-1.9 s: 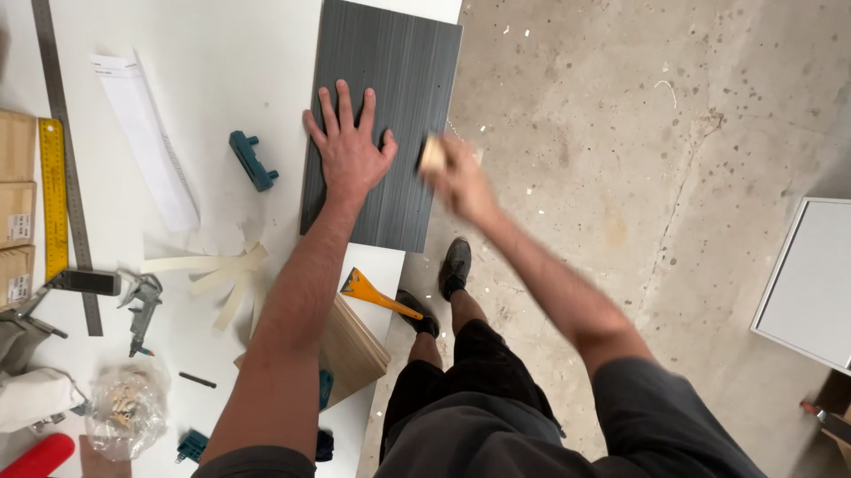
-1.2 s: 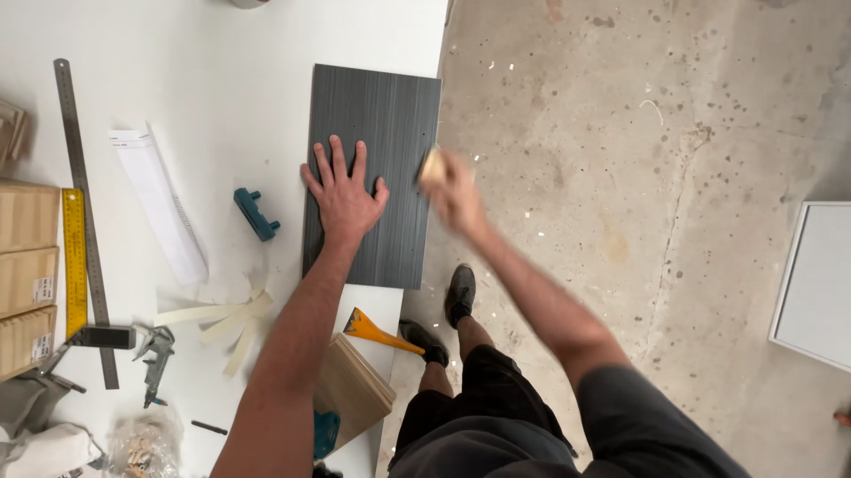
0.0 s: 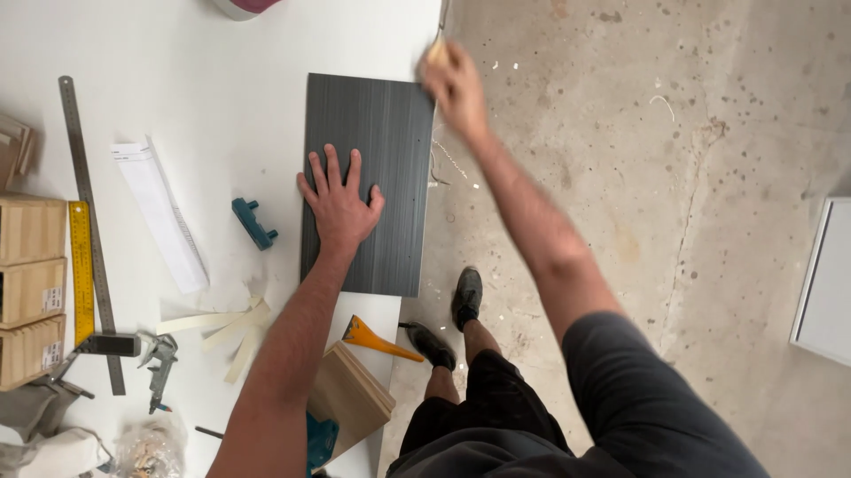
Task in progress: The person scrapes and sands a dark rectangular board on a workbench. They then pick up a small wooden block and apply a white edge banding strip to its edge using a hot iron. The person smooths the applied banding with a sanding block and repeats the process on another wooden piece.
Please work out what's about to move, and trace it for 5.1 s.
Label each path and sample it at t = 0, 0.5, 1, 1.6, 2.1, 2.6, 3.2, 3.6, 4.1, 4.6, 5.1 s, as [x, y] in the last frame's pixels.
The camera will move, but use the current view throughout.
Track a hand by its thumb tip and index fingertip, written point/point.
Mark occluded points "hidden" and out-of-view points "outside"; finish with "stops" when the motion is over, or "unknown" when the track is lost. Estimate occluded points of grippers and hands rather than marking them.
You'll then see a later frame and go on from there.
dark grey rectangular board: [366, 183] [369, 174] [365, 177] [356, 184] [332, 180] [305, 175] [290, 175] [299, 195] [292, 174] [148, 176] outside
small wooden sanding block: [435, 57] outside outside stops
left hand: [373, 188]/[354, 151] [366, 178]/[354, 144] [358, 175]/[350, 146] [417, 231]/[397, 201] [335, 219]/[320, 228] [290, 281]/[274, 299] [300, 177]/[288, 205] [271, 387]/[274, 389] [309, 206]/[294, 234] [161, 241]/[203, 238] outside/[214, 23]
right hand: [428, 76]/[440, 52] [355, 30]/[341, 4] [432, 228]/[403, 191] [522, 262]/[535, 270] [363, 237]/[306, 209] [322, 52]/[316, 21] [311, 158]/[297, 123] [331, 83]/[313, 49] [300, 8]/[282, 8] [288, 97]/[289, 117] outside

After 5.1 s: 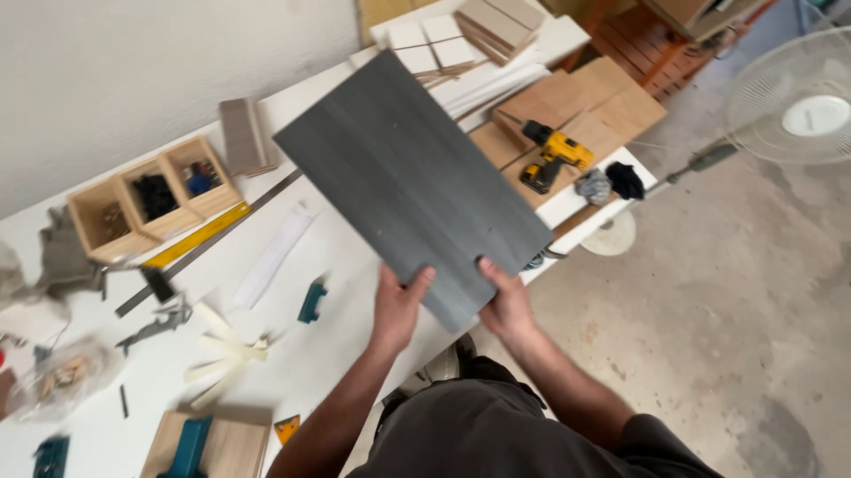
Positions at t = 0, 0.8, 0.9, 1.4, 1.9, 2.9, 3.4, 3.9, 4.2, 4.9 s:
dark grey rectangular board: [414, 190] [608, 127] [587, 137] hidden hidden hidden hidden hidden [567, 139] [567, 139]
large teal edge banding cutter: [187, 449] [187, 449] [187, 449] [187, 449] outside [101, 436] [103, 452] stops
stack of small wooden panels: [213, 446] [213, 446] [213, 446] [213, 446] [213, 446] [213, 446] [188, 467] [213, 417] [302, 359] [382, 315]
single small wooden panel: hidden hidden hidden hidden hidden hidden hidden hidden [310, 360] [405, 357]
left hand: [431, 280]/[407, 278] [463, 314]/[463, 333] [465, 327]/[468, 346] [442, 368]/[446, 378] outside [119, 432]/[89, 421] outside [198, 439]/[206, 418] [264, 362]/[277, 354] [362, 321]/[350, 332]
right hand: [479, 264]/[491, 244] [663, 148]/[650, 148] [638, 157]/[625, 155] unknown

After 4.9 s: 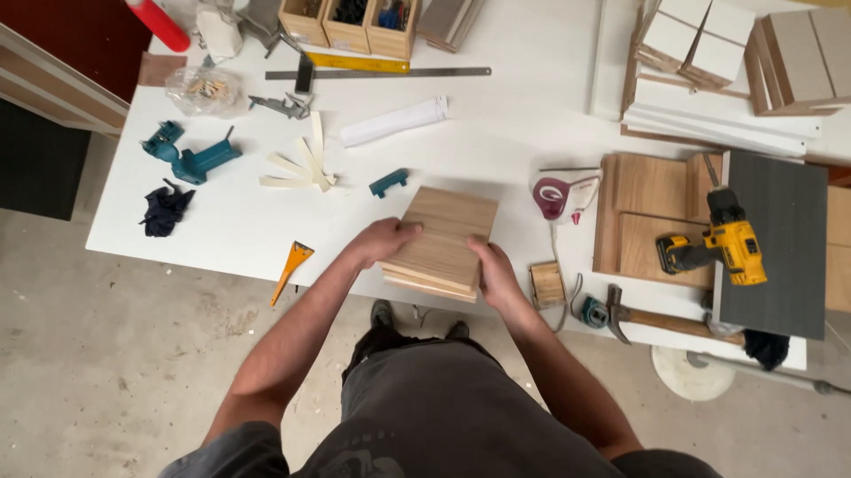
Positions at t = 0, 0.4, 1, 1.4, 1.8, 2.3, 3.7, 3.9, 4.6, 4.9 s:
stack of small wooden panels: [441, 240] [445, 249] [436, 246] [439, 256] [446, 252] [419, 227] [426, 224] [442, 213] [454, 160] [450, 159]
single small wooden panel: [428, 285] [421, 266] [428, 279] [437, 277] [444, 271] [416, 241] [401, 236] [399, 243] [404, 242] [384, 236]
left hand: [422, 228]/[407, 230] [414, 250]/[412, 224] [388, 253]/[408, 226] [419, 264]/[429, 241] [408, 254]/[418, 228] [389, 245]/[390, 213] [370, 243]/[373, 230] [369, 247]/[374, 234] [373, 249]/[376, 235] [369, 246]/[371, 231]
right hand: [467, 236]/[475, 243] [474, 248]/[455, 256] [459, 236]/[441, 248] [467, 243]/[447, 249] [467, 234]/[451, 248] [456, 214]/[441, 251] [450, 239]/[448, 216] [466, 236]/[462, 216] [467, 210]/[465, 187] [386, 240]/[384, 211]

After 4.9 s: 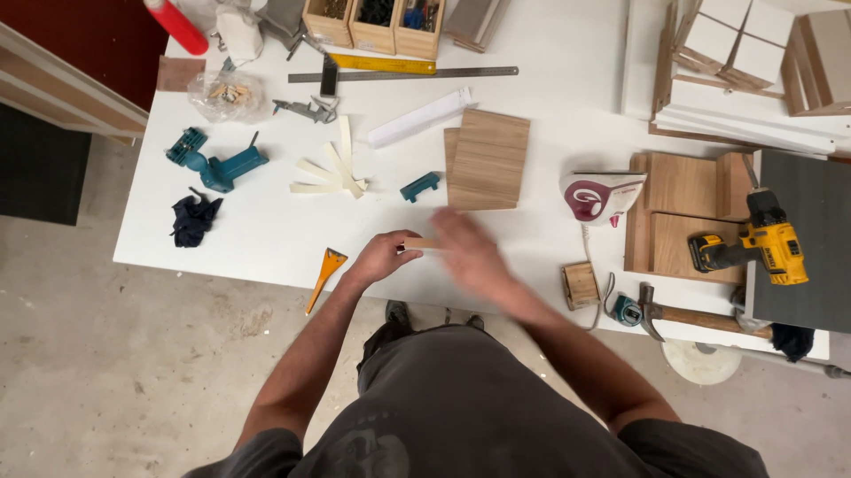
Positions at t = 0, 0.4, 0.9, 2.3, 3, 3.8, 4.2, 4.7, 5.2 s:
single small wooden panel: [432, 244] [455, 249] [455, 250] [452, 250] hidden hidden hidden hidden hidden
white edge banding strip: [339, 165] [339, 165] [339, 165] [453, 277] [452, 253] [465, 249] [462, 253] [459, 254] hidden
folded white paper sheet: [420, 117] [420, 117] [420, 117] [420, 117] [420, 117] [420, 117] [420, 117] [424, 117] [472, 228]
left hand: [418, 256]/[418, 240] [421, 256]/[422, 240] [416, 261]/[423, 238] [408, 277]/[409, 266] [410, 249]/[411, 242] [424, 249]/[425, 243] [424, 249]/[422, 246] [402, 153]/[400, 146] [415, 224]/[424, 216]
right hand: [438, 250]/[436, 221] [518, 279]/[521, 256] [482, 286]/[500, 270] [504, 282]/[503, 273] [499, 254]/[496, 248] [510, 246]/[508, 239] [509, 249]/[507, 242] [510, 248]/[508, 242] [511, 243]/[508, 233]

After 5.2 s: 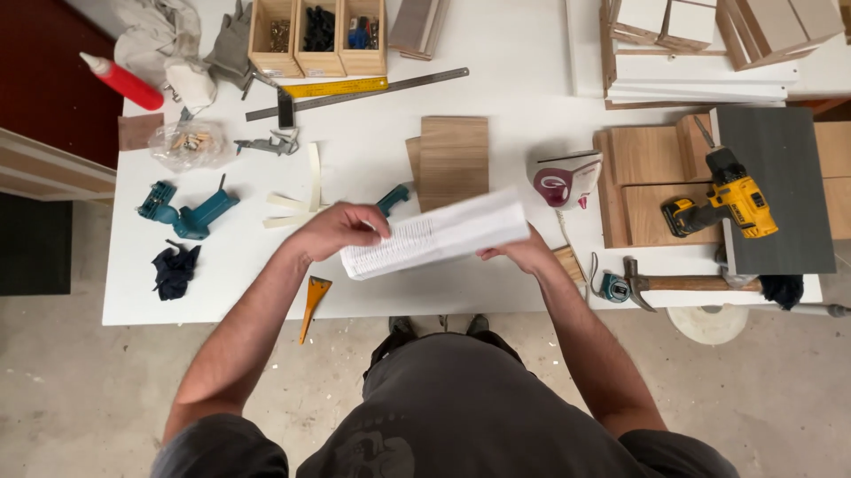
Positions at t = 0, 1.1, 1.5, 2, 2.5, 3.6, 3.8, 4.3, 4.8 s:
folded white paper sheet: [435, 234] [421, 263] [419, 262] [428, 257] [426, 256] [430, 258] [428, 256] [423, 261] [405, 268]
white and purple clothes iron: [565, 179] [565, 179] [565, 179] [565, 179] [568, 185] [503, 260] [495, 257] [469, 260] [440, 268]
left hand: [380, 239]/[388, 229] [438, 261]/[444, 261] [433, 262]/[443, 261] [410, 265]/[420, 265] [419, 261]/[426, 262] [425, 260]/[432, 260] [426, 261]/[434, 261] [415, 268]/[418, 263] [416, 294]/[394, 247]
right hand: [482, 241]/[479, 231] [492, 236]/[492, 232] [475, 252]/[475, 251] [477, 253]/[478, 251] [562, 212]/[583, 202] [493, 247]/[523, 238] [485, 247]/[517, 238] [463, 252]/[495, 240] [430, 261]/[462, 246]

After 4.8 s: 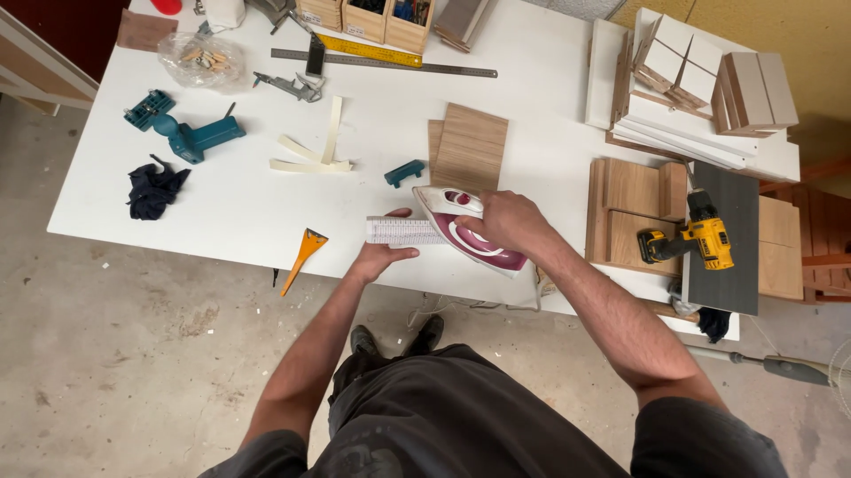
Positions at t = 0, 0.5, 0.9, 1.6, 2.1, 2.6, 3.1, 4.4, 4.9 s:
folded white paper sheet: [415, 231] [396, 239] stops
white and purple clothes iron: [468, 227] [428, 227] [432, 227] [525, 228] [471, 225] [426, 226] [409, 228] [415, 229] [469, 228]
right hand: [459, 219]/[485, 215] [416, 221]/[444, 215] [422, 223]/[448, 214] [515, 221]/[541, 215] [459, 222]/[484, 213] [408, 223]/[435, 215] [393, 222]/[417, 212] [397, 231]/[424, 218] [455, 234]/[480, 222]

